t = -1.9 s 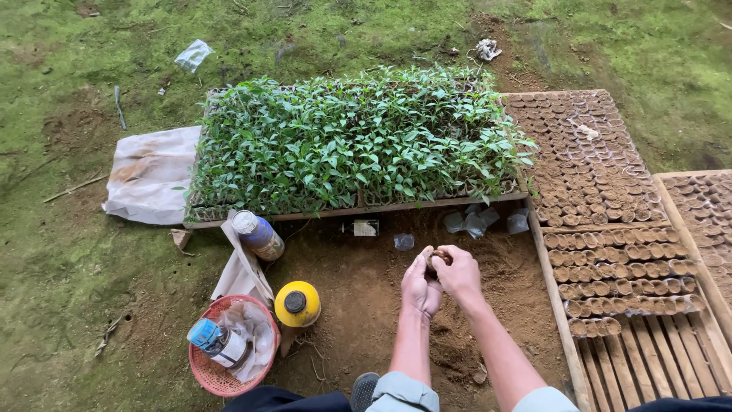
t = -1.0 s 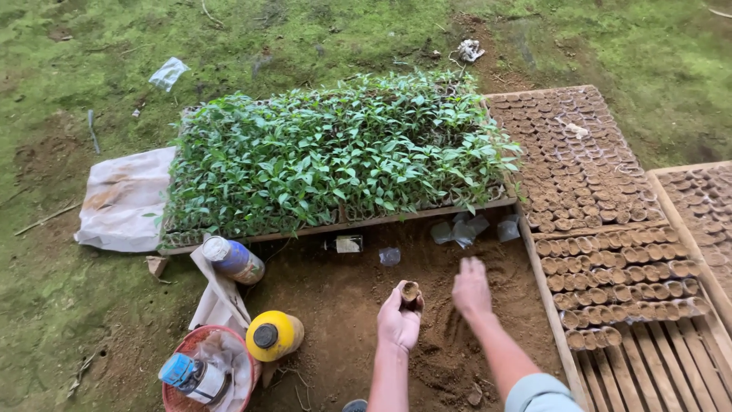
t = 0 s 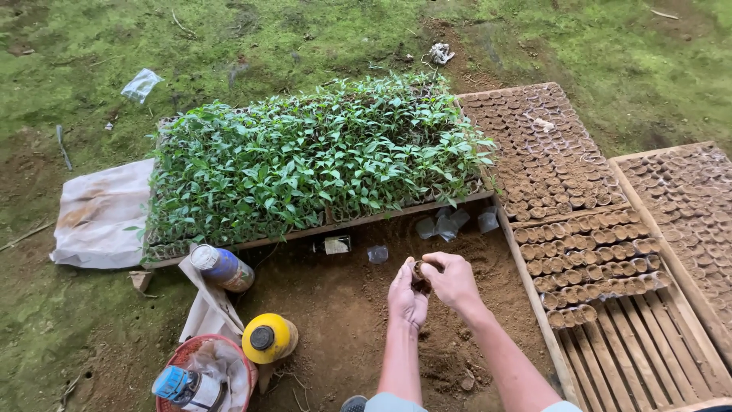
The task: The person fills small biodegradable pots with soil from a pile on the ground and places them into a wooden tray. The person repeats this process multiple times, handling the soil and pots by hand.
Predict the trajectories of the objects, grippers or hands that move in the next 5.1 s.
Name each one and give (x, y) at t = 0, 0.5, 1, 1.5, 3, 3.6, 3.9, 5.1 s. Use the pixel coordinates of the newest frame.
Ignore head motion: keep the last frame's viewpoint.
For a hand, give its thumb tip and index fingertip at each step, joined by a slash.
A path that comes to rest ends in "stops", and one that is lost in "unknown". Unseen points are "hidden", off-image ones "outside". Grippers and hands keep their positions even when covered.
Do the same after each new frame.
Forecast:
small translucent seedling pot: (420, 277) (423, 276) (463, 284) (598, 298) (597, 296) (593, 295) (597, 295) (604, 299)
left hand: (403, 264)/(409, 257) (409, 268)/(415, 258) (444, 271)/(450, 262) (546, 293)/(532, 286) (526, 288)/(528, 288) stops
right hand: (422, 268)/(421, 261) (426, 268)/(434, 261) (469, 281)/(468, 280) (608, 302)/(608, 297) (600, 295)/(598, 292) (598, 295)/(593, 289) (603, 295)/(598, 288) (592, 307)/(593, 304)

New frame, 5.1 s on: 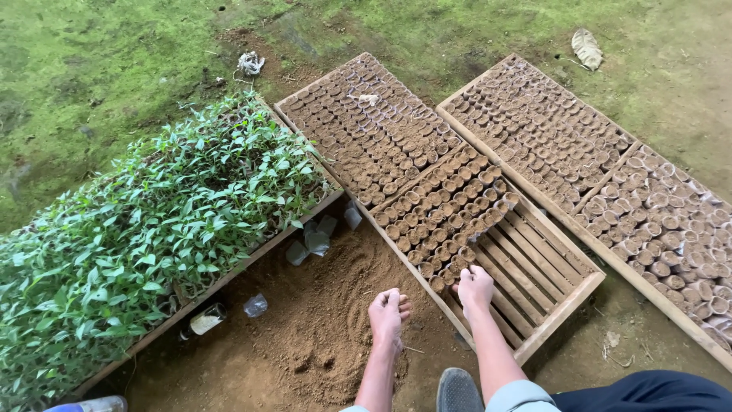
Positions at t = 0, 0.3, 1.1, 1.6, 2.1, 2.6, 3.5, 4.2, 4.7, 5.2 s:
small translucent seedling pot: (352, 217) (352, 217) (357, 226) (326, 285) (305, 321) (294, 327) (296, 327) (297, 331) (271, 344) (274, 343)
left hand: (397, 292)/(400, 290) (394, 294)/(398, 292) (309, 324)/(325, 321) (311, 313)/(318, 307) (305, 318)/(302, 312) (293, 328)/(291, 318) (300, 326)/(299, 323) (300, 330)/(303, 326) (275, 345)/(277, 340) (279, 342)/(282, 340)
right hand: (465, 273)/(469, 267) (465, 274)/(471, 267) (365, 233)/(372, 237) (340, 286)/(336, 291) (322, 311)/(318, 312) (304, 315)/(311, 318) (309, 311)/(308, 322) (312, 315)/(313, 325) (315, 378)/(336, 341) (314, 332)/(316, 336)

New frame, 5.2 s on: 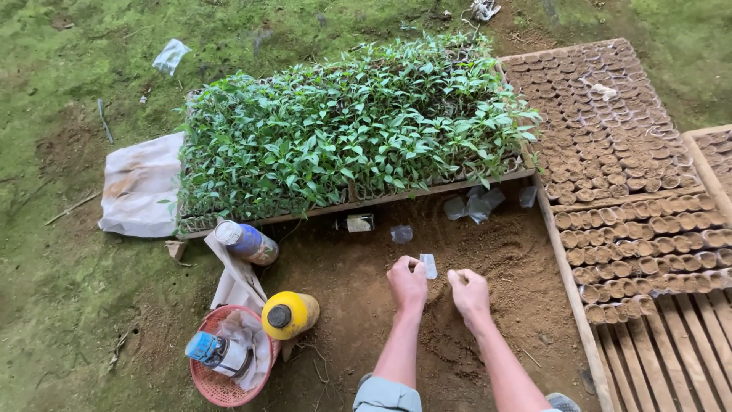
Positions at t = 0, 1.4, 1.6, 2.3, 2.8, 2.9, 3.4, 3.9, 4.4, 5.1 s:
small translucent seedling pot: (428, 267) (436, 272) (438, 273) (431, 271) (430, 275) (431, 274) (433, 274) (438, 279) (441, 273) (441, 272)
right hand: (446, 276)/(445, 281) (444, 269)/(440, 262) (445, 270)/(440, 262) (435, 267)/(436, 270) (432, 267)/(434, 271) (435, 268)/(437, 273) (434, 269)/(437, 273) (444, 275)/(446, 279) (445, 270)/(456, 269) (455, 269)/(449, 259)

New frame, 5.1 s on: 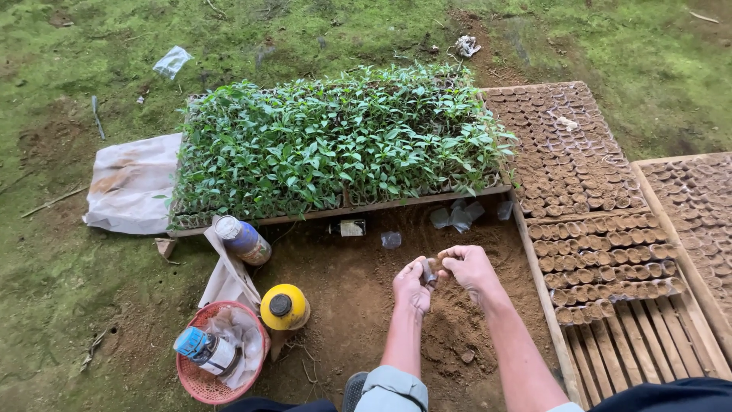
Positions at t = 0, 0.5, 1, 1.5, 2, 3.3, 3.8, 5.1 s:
right hand: (445, 264)/(439, 256) (444, 264)/(435, 256) (448, 271)/(453, 263) (445, 318)/(440, 315) (437, 253)/(436, 248) (435, 267)/(428, 256) (438, 267)/(434, 265) (434, 258)/(429, 251)

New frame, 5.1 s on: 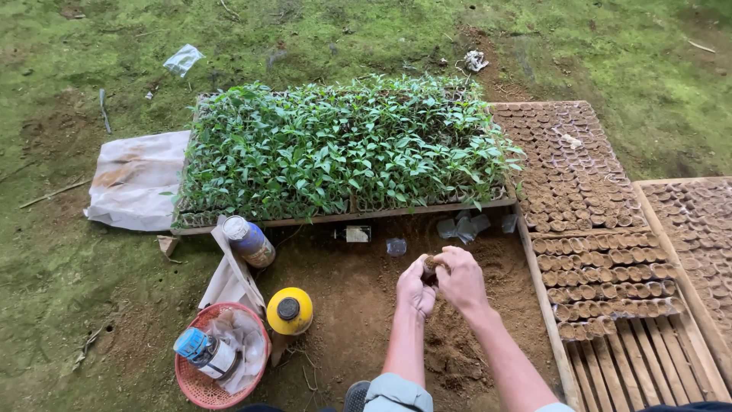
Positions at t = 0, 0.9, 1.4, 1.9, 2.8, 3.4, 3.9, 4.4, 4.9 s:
small translucent seedling pot: (430, 270) (423, 271) (427, 264) (433, 265) (455, 281) (610, 301) (617, 311) (618, 319) (618, 319)
left hand: (419, 258)/(424, 253) (410, 267)/(417, 260) (416, 257)/(424, 252) (420, 257)/(425, 250) (447, 269)/(451, 264) (551, 298)/(545, 293) (553, 297)/(556, 295) (529, 292)/(530, 291) (452, 279)/(453, 275)
right hand: (439, 268)/(434, 261) (450, 265)/(460, 249) (443, 314)/(430, 326) (441, 258)/(438, 251) (453, 275)/(455, 268) (611, 302)/(612, 297) (607, 313)/(605, 304) (620, 314)/(620, 312) (482, 251)/(479, 248)

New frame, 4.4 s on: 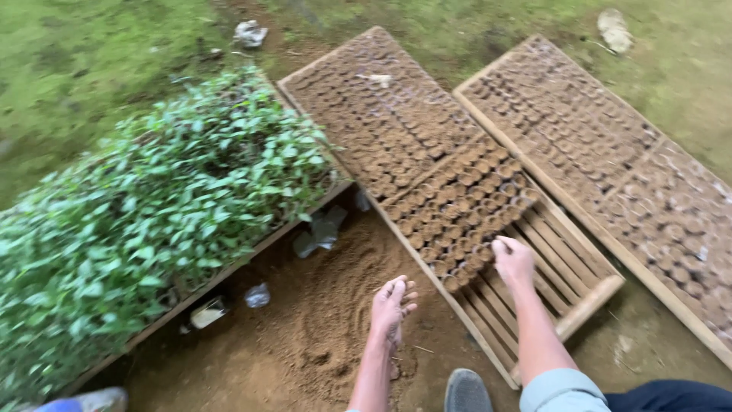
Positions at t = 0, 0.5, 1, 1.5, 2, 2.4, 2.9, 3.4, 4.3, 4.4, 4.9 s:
small translucent seedling pot: (257, 296) (257, 296) (253, 305) (267, 314) (287, 319) (289, 314) (293, 313) (292, 316) (302, 332) (303, 333) (301, 324)
left hand: (401, 283)/(405, 277) (328, 308)/(329, 302) (254, 347)/(260, 339) (264, 321)/(269, 321) (275, 324)/(280, 322) (282, 329)/(283, 324) (290, 326)/(290, 326) (293, 331)/(278, 318) (300, 333)/(289, 323) (297, 341)/(281, 319) (294, 320)/(294, 319)
right hand: (496, 245)/(497, 240) (335, 271)/(333, 268) (251, 305)/(253, 303) (261, 332)/(261, 320) (282, 328)/(284, 300) (277, 330)/(281, 321) (287, 326)/(287, 323) (287, 330)/(287, 328) (291, 340)/(290, 346) (295, 336)/(292, 342) (303, 323)/(302, 322)

